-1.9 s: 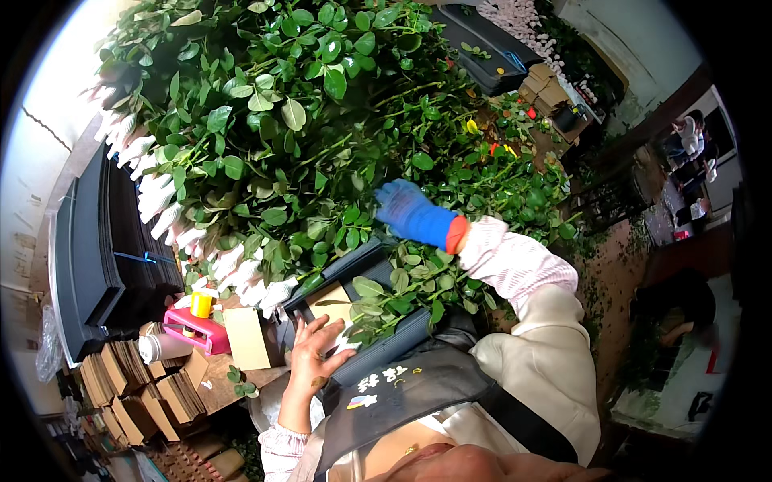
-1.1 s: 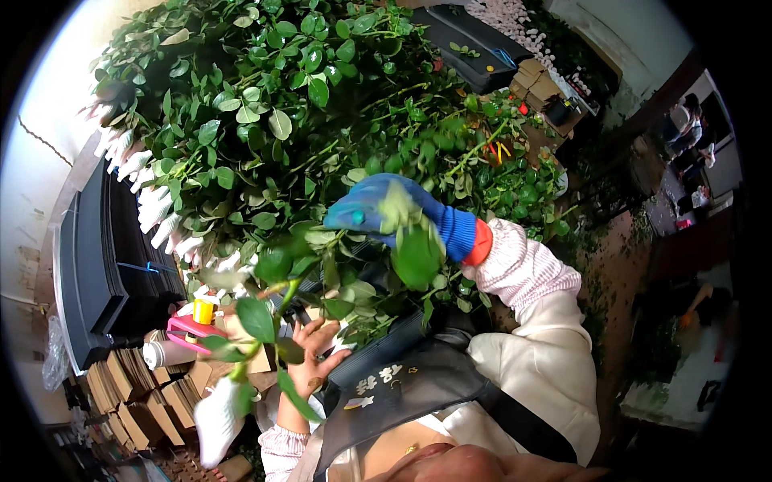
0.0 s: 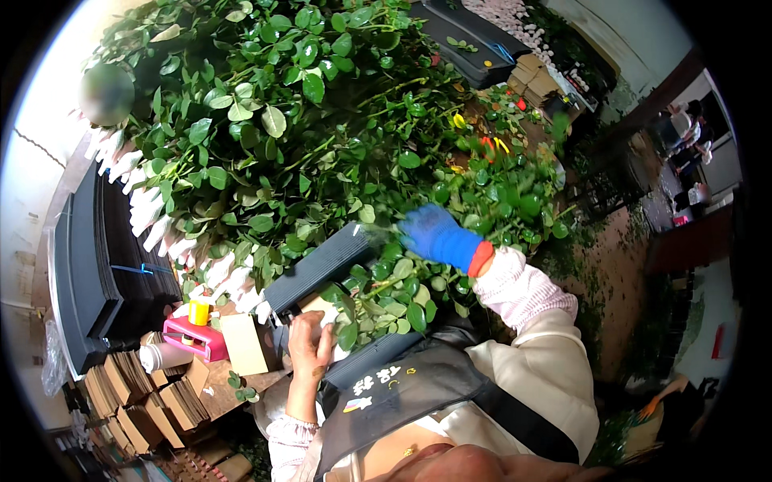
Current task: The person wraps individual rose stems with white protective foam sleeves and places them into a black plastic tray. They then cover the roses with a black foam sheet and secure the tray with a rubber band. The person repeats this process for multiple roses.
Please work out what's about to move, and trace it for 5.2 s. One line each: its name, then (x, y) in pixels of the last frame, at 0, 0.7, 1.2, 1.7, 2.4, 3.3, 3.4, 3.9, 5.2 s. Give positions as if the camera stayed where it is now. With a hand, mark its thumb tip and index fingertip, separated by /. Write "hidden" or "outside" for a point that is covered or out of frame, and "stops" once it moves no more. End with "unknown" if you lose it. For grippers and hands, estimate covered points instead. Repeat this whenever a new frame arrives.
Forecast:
long-stemmed pink rose: hidden (392, 215) (401, 205) (461, 164) (447, 240) (429, 255) (429, 255) hidden hidden
long-stemmed pink rose: hidden hidden hidden hidden hidden hidden hidden (354, 199) (337, 187)
left hand: (329, 329)/(321, 318) (334, 325)/(330, 317) (332, 324)/(329, 315) (334, 325)/(330, 314) (332, 322)/(312, 298) stops
right hand: (403, 235)/(399, 218) (392, 220)/(387, 210) (410, 210)/(398, 200) (495, 135)/(473, 121) (480, 207)/(461, 203) (411, 204)/(401, 196) (368, 197)/(361, 192) (352, 202)/(352, 196) (337, 196)/(331, 188)

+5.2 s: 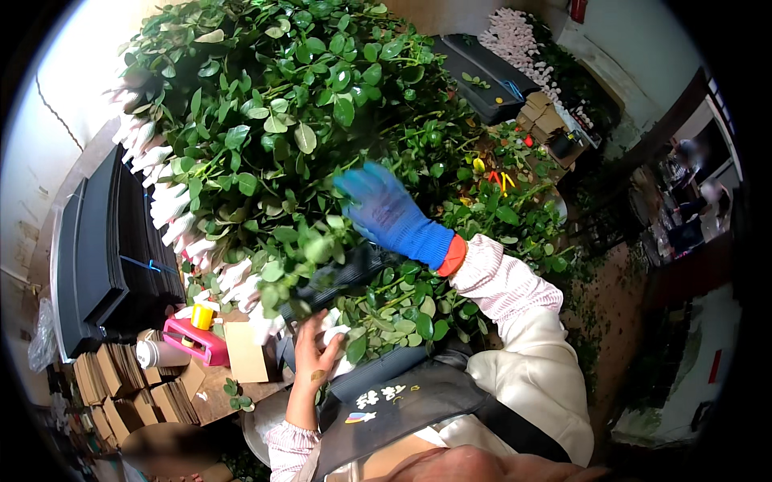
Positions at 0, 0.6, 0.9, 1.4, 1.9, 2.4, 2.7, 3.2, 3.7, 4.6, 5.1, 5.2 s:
long-stemmed pink rose: (356, 207) (388, 221) (430, 263) (438, 272) (417, 267) hidden hidden hidden hidden hidden (374, 285) (374, 285)
white foam mesh sleeves: hidden hidden (332, 343) (332, 343) (331, 329) (310, 344) (308, 333) (318, 339) (313, 338) (272, 371) (326, 382) (328, 375)
left hand: (341, 338)/(324, 315) (342, 336)/(326, 312) (341, 338)/(326, 312) (339, 338)/(323, 312) (319, 326)/(318, 334) (304, 336)/(311, 342) (304, 331)/(310, 341) (314, 340)/(310, 354) (296, 338)/(301, 346) (270, 360)/(275, 365) (343, 368)/(339, 378) (342, 360)/(338, 375)
right hand: (355, 215)/(350, 208) (407, 224)/(387, 213) (436, 274)/(418, 262) (371, 305)/(369, 298) (374, 303)/(371, 288) (354, 297)/(341, 290) (363, 297)/(361, 293) (361, 324)/(355, 297) (362, 318)/(355, 294) (370, 328)/(351, 292) (377, 355)/(376, 338) (378, 353)/(378, 337)

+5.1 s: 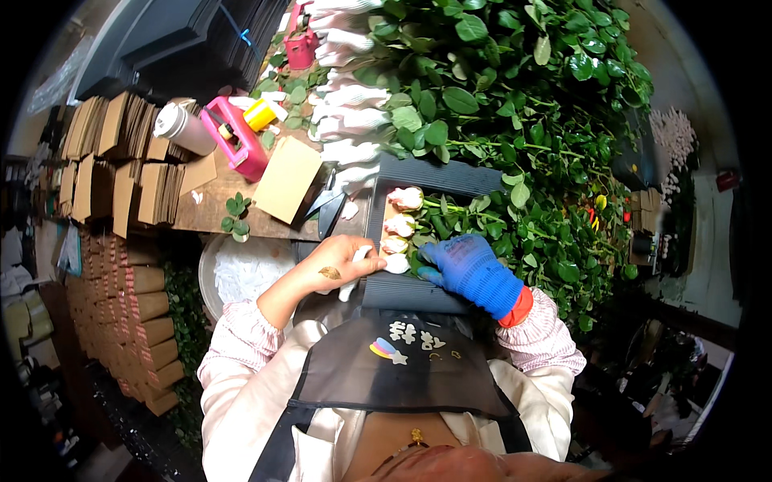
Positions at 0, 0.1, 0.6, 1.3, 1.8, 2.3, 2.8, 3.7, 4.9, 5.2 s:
white foam mesh sleeves: (357, 265) (365, 260) (253, 282) hidden hidden hidden hidden hidden hidden hidden
brown cardboard piece: (287, 178) (287, 178) (287, 178) (287, 178) (287, 178) (287, 178) (287, 178) (287, 178) (291, 171) (305, 189)
left hand: (385, 263)/(368, 269) (388, 255)/(371, 265) (283, 270)/(276, 266) (389, 264)/(384, 202) (397, 271)/(389, 215) (401, 255)/(396, 216) (406, 242)/(394, 216) (412, 222)/(397, 204) (292, 193)/(261, 160) (340, 197)/(307, 162)
right hand: (420, 274)/(430, 257) (421, 271)/(432, 257) (430, 267)/(431, 262) (426, 269)/(427, 264) (421, 253)/(417, 242) (420, 239)/(422, 228) (425, 224)/(433, 205) (441, 227)/(432, 195) (450, 234)/(451, 200) (433, 254)/(434, 212)

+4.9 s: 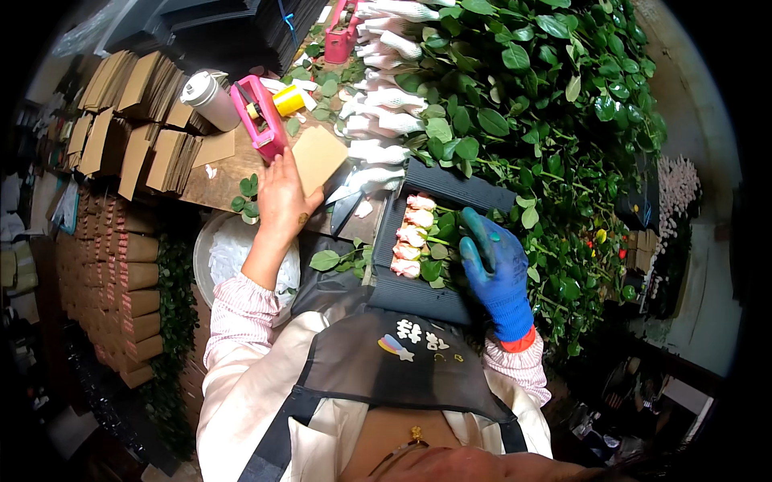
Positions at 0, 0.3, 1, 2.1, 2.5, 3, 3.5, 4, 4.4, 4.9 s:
black corrugated wrapping sheet: (439, 243) (439, 243) (439, 243) (439, 243) (436, 261) (448, 236) (444, 233) (441, 235) (436, 234) (433, 235)
brown cardboard piece: (314, 161) (329, 182) (354, 213) (424, 236) (426, 236) (429, 208) (429, 208) hidden hidden hidden
left hand: (310, 184)/(286, 146) (360, 195)/(335, 156) (346, 198)/(337, 178) (413, 272)/(443, 208) (411, 272)/(436, 211) (420, 261)/(439, 246) (426, 261)/(441, 242) (427, 258)/(431, 246) (399, 264)/(387, 271) (352, 220)/(345, 187)
right hand: (464, 246)/(470, 214) (444, 262)/(450, 222) (443, 260)/(446, 229) (442, 247)/(454, 251) (444, 332)/(448, 311) (439, 233)/(449, 226) (457, 215)/(478, 177) (465, 250)/(446, 226) (463, 264)/(446, 235) (471, 263)/(446, 235)

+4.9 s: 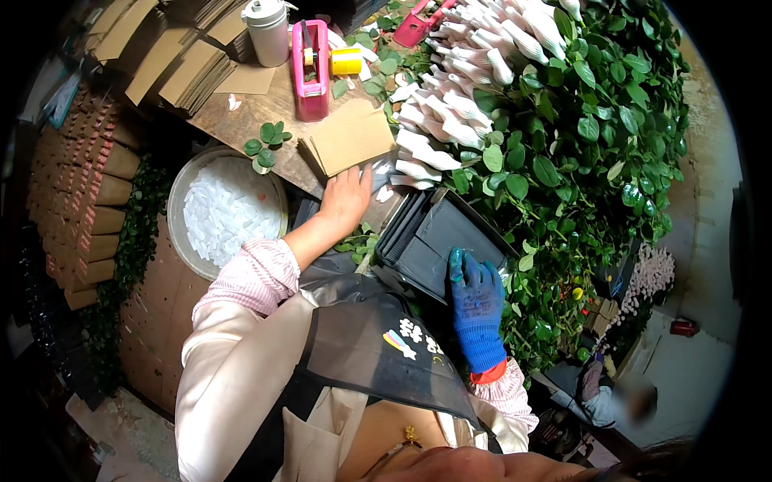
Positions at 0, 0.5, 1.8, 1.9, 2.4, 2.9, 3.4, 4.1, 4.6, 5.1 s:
black corrugated wrapping sheet: (444, 246) (444, 246) (444, 244) (444, 243) (442, 243) (448, 251) (476, 255) (450, 253) stops
black stapler: (372, 176) (396, 227) (380, 240) (376, 234) (395, 184) (382, 186) (441, 273) (460, 305) (457, 318) (459, 312)
left hand: (360, 202)/(366, 168) (358, 251)/(391, 217) (365, 233)/(364, 228) (364, 227)/(364, 223) (397, 167)/(399, 162) (373, 173)/(389, 161) (434, 305)/(482, 244) (439, 288)/(473, 258) (443, 291)/(473, 277) (443, 292)/(474, 278)
right hand: (468, 283)/(455, 250) (464, 282)/(454, 251) (464, 282)/(459, 251) (462, 280)/(458, 250) (458, 280)/(457, 250) (458, 294)/(462, 262) (432, 313)/(476, 266) (453, 334)/(488, 311) (453, 348)/(479, 317) (453, 341)/(480, 324)

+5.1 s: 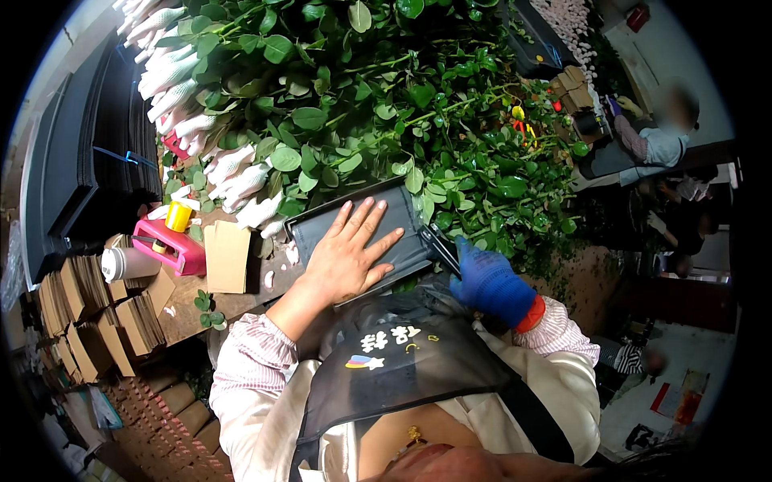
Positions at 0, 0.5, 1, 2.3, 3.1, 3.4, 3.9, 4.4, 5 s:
black stapler: (440, 248) (434, 246) (400, 258) (274, 279) stops
clear tape strip: hidden hidden hidden (174, 256) (203, 278) (325, 253) (318, 264) (311, 267) (311, 267)
left hand: (391, 266)/(402, 228) (391, 266)/(401, 232) (380, 303)/(332, 247) (187, 260)/(176, 268) (206, 273)/(214, 281) (335, 248)/(325, 265) (330, 269)/(313, 298) (296, 284)/(307, 290) (353, 285)/(346, 278)
right hand: (456, 278)/(465, 238) (444, 271)/(448, 236) (423, 303)/(406, 244) (394, 247)/(386, 215) (397, 250)/(385, 224) (385, 264)/(368, 241) (347, 269)/(327, 237) (353, 266)/(335, 239) (354, 283)/(350, 275)

